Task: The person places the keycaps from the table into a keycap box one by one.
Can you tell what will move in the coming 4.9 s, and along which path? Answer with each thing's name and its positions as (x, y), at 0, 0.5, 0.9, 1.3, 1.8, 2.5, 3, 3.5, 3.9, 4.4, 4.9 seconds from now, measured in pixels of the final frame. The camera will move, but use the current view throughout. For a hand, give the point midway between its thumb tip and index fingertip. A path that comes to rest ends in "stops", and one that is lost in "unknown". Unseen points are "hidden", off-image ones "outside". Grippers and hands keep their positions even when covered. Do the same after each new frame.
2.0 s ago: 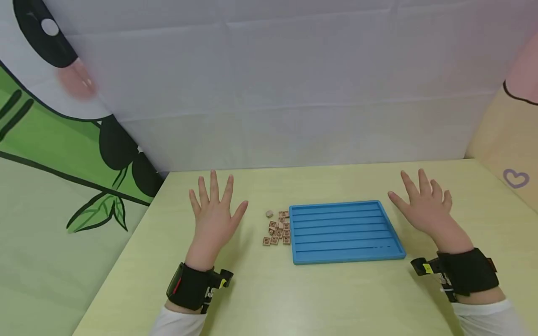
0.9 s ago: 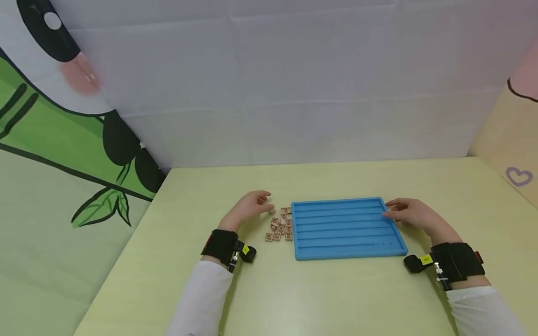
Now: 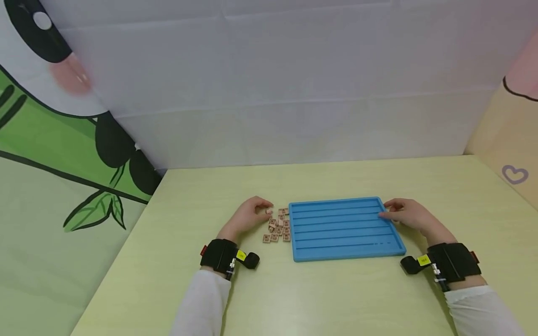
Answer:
small beige keycap: (269, 210) (268, 209) (265, 203) (263, 201) (267, 198) (274, 193) (274, 195) (277, 194) (279, 195) (281, 195) (285, 197)
left hand: (265, 210) (263, 210) (262, 204) (258, 199) (262, 189) (275, 192) (275, 198) (278, 193) (278, 196) stops

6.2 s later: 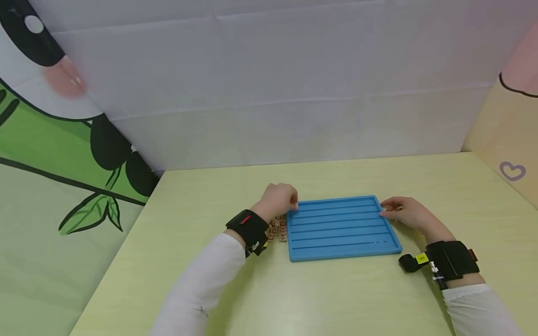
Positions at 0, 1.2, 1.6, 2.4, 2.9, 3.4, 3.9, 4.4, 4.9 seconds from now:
left hand: (289, 206) (288, 207) (286, 208) (285, 207) (273, 197) (260, 205) (261, 222) (261, 233) (261, 232)

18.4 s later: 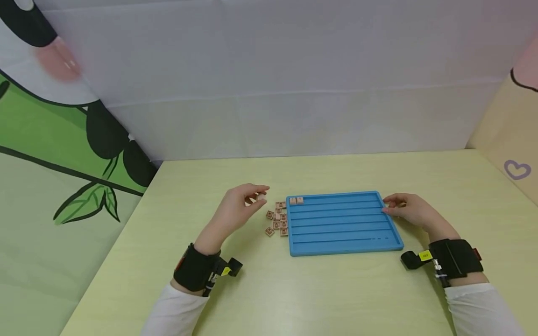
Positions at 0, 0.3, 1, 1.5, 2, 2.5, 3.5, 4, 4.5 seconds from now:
small beige keycap: (261, 196) (262, 198) (266, 197) (267, 199) (267, 198) (266, 193) (277, 205) (296, 191) (309, 192)
left hand: (261, 195) (262, 200) (265, 197) (265, 200) (265, 199) (265, 192) (273, 207) (291, 194) (304, 194)

